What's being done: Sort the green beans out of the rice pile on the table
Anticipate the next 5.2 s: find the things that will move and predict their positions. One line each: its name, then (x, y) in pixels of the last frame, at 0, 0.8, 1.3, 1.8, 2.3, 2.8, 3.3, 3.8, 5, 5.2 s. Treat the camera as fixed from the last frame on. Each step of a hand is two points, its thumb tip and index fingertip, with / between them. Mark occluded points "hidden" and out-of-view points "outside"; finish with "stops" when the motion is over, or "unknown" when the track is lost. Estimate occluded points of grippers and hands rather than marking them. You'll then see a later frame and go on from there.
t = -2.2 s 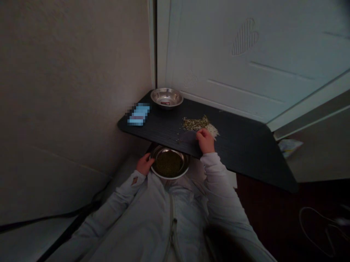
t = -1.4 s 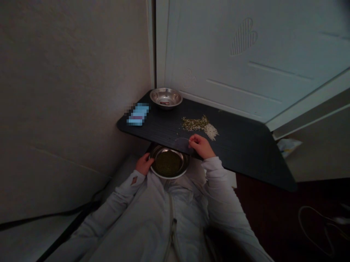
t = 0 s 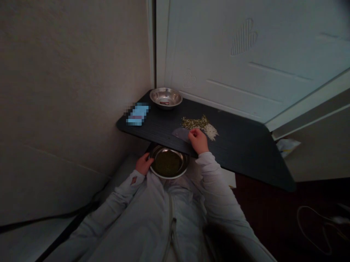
clear plastic scraper: (182, 134) (172, 141) (192, 133) (189, 137) (185, 143) (188, 143) (196, 135) (195, 135) (188, 138) (188, 139)
right hand: (189, 134)/(189, 135) (180, 140)/(179, 140) (200, 133)/(199, 132) (197, 136)/(196, 136) (192, 142)/(191, 142) (195, 140)/(194, 140) (204, 134)/(203, 133) (201, 135)/(201, 135) (196, 138)/(193, 136) (195, 139)/(193, 138)

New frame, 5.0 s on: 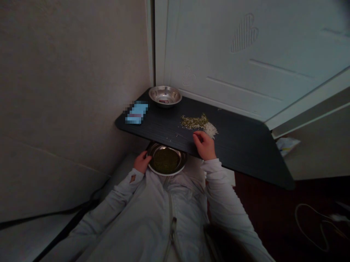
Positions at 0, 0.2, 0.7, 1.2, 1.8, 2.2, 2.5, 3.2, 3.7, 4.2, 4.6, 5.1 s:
clear plastic scraper: (187, 137) (187, 138) (182, 143) (171, 135) (190, 136) (199, 138) (206, 137) (211, 134) (197, 120) (190, 123) (187, 124) (183, 128)
right hand: (195, 137)/(193, 134) (194, 137)/(192, 136) (190, 142)/(190, 143) (179, 138)/(178, 137) (195, 139)/(196, 139) (205, 140)/(206, 140) (212, 140)/(213, 140) (218, 137)/(218, 137) (206, 124)/(204, 123) (197, 126)/(197, 122) (195, 127)/(194, 124) (192, 130)/(190, 127)

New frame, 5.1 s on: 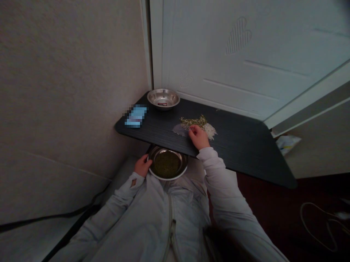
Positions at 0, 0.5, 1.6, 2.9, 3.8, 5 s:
clear plastic scraper: (182, 130) (189, 133) (185, 137) (179, 145) (187, 137) (204, 123)
right hand: (190, 131)/(189, 129) (197, 134)/(196, 132) (194, 138)/(193, 136) (187, 145)/(186, 145) (192, 139)/(193, 140) (212, 127)/(211, 126)

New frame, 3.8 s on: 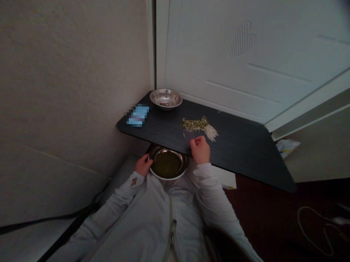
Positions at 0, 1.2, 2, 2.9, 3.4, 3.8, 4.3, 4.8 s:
clear plastic scraper: (189, 138) (206, 125) (191, 128) (185, 128) (186, 128) (185, 130) stops
right hand: (193, 140)/(194, 141) (214, 128)/(213, 128) (198, 130)/(196, 128) (192, 131)/(191, 130) stops

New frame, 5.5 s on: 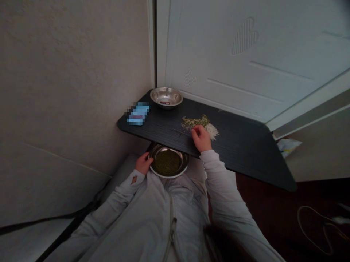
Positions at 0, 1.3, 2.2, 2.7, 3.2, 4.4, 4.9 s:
clear plastic scraper: (186, 130) (181, 134) (177, 144) (178, 127) (170, 128) (163, 136) (195, 130)
steel bowl of green beans: (168, 160) (168, 160) (168, 161) (168, 161) (163, 159) (160, 159) (164, 163)
left hand: (152, 158)/(154, 154) (153, 158)/(154, 155) (153, 158)/(154, 154) (152, 158)/(153, 153) (145, 157)/(146, 151) (143, 156)/(144, 151) (148, 158)/(148, 152)
right hand: (193, 131)/(193, 131) (190, 134)/(189, 135) (185, 143)/(185, 143) (186, 129)/(186, 131) (178, 128)/(178, 129) (172, 134)/(171, 134) (203, 131)/(202, 131)

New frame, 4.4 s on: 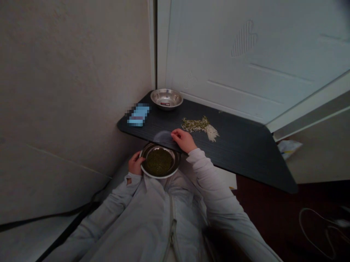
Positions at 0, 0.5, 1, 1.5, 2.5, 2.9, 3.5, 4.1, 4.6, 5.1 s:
clear plastic scraper: (164, 138) (195, 132) (190, 133) (187, 132) (177, 134) (183, 137) (207, 139) (194, 126) (189, 127) (186, 130)
steel bowl of green beans: (160, 160) (164, 164) stops
left hand: (143, 157)/(144, 152) (148, 159)/(148, 153) stops
right hand: (172, 135)/(171, 135) (203, 132)/(203, 132) (197, 133)/(196, 134) (195, 133)/(194, 133) (185, 135)/(185, 136) (189, 140)/(190, 142) (213, 142)/(214, 144) (202, 128)/(201, 127) (197, 128)/(196, 127) (194, 130)/(193, 129)

